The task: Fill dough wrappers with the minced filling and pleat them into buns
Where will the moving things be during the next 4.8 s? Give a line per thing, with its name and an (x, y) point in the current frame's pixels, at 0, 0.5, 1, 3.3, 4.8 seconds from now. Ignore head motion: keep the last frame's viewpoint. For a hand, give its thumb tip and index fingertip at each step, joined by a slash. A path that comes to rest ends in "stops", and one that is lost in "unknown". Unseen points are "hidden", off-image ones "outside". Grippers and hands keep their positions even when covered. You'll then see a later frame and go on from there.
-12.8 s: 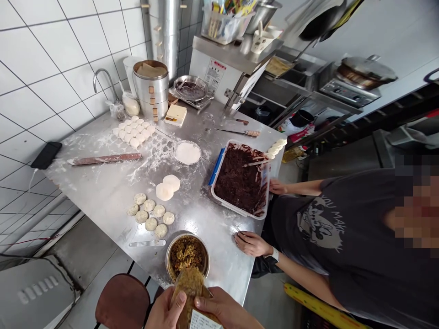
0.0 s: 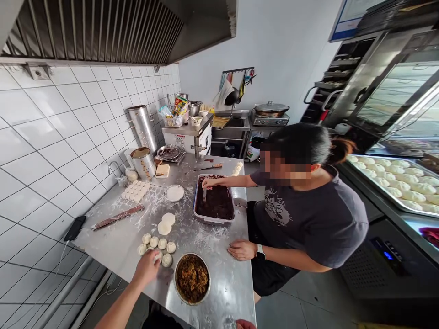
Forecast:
round dough wrapper: (164, 228) (161, 221) (162, 241) (193, 313) (191, 258)
flat metal filling spatula: hidden (161, 263) hidden hidden (178, 255)
left hand: (162, 259)/(161, 254) (165, 219)/(164, 216) (162, 233)/(167, 236) (181, 282)/(183, 281) (168, 268)/(178, 257)

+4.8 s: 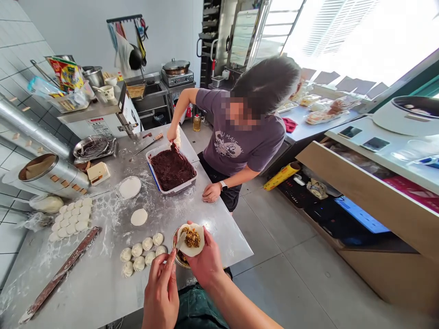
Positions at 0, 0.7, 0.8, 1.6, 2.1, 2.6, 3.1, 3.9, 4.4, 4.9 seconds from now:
round dough wrapper: (191, 239) (189, 239) (189, 239) (188, 248) (194, 253) (226, 264) (228, 274) (216, 270) (218, 269) (208, 268)
flat metal filling spatula: (176, 249) (182, 248) (183, 249) (181, 260) (172, 251) (182, 253) (182, 262) (185, 263) (190, 255) (195, 262)
left hand: (173, 270)/(177, 251) (170, 267)/(181, 249) (168, 267)/(182, 250) (170, 261)/(177, 256) (163, 259)/(167, 255) (177, 260)/(181, 254) (183, 263)/(179, 262) (184, 264)/(179, 266) (188, 260)/(185, 260) (191, 261)/(190, 261)
right hand: (201, 226)/(191, 223) (198, 224)/(189, 223) (198, 225)/(188, 224) (197, 232)/(187, 231) (204, 235)/(193, 233) (227, 250)/(221, 249) (229, 260)/(225, 260) (218, 251)/(211, 255) (220, 251)/(213, 256) (211, 250)/(206, 251)

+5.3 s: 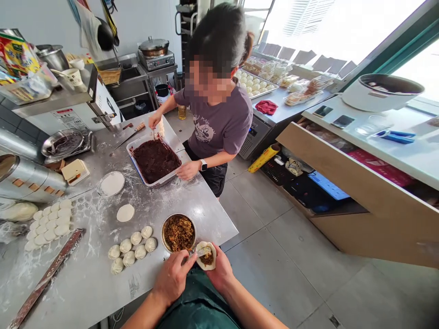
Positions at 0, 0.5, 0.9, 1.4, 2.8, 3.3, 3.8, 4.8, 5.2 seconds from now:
round dough wrapper: (206, 256) (196, 244) (216, 254) (199, 256) (197, 255) (196, 268) (185, 276) (186, 277) (189, 273)
flat metal filling spatula: (199, 253) (191, 253) (166, 250) (174, 250) (172, 248) (170, 258) (172, 271) (186, 285) (185, 284)
left hand: (184, 264)/(197, 253) (171, 270)/(189, 256) (156, 257)/(163, 249) (170, 256)/(177, 248) (157, 267)/(168, 251) (176, 258)/(177, 255) (177, 264)/(185, 257) (177, 271)/(187, 266) (174, 267)/(184, 262)
right hand: (210, 238)/(203, 240) (202, 229)/(195, 229) (216, 239)/(205, 237) (201, 238)/(195, 241) (202, 238)/(193, 234) (202, 244)/(189, 251) (180, 272)/(177, 267) (181, 276)/(183, 277) (182, 264)/(178, 262)

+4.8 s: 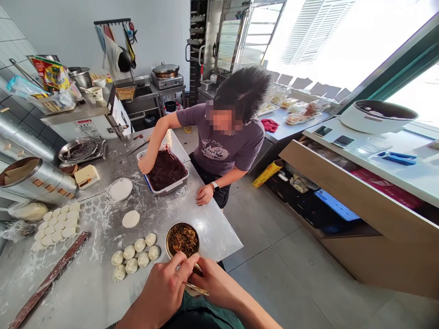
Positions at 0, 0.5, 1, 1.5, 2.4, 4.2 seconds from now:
flat metal filling spatula: (194, 287) (193, 285) (196, 289) (195, 291) (198, 296) (196, 284)
right hand: (190, 277)/(191, 279) (192, 263)/(187, 262) (191, 271)/(188, 272) unknown

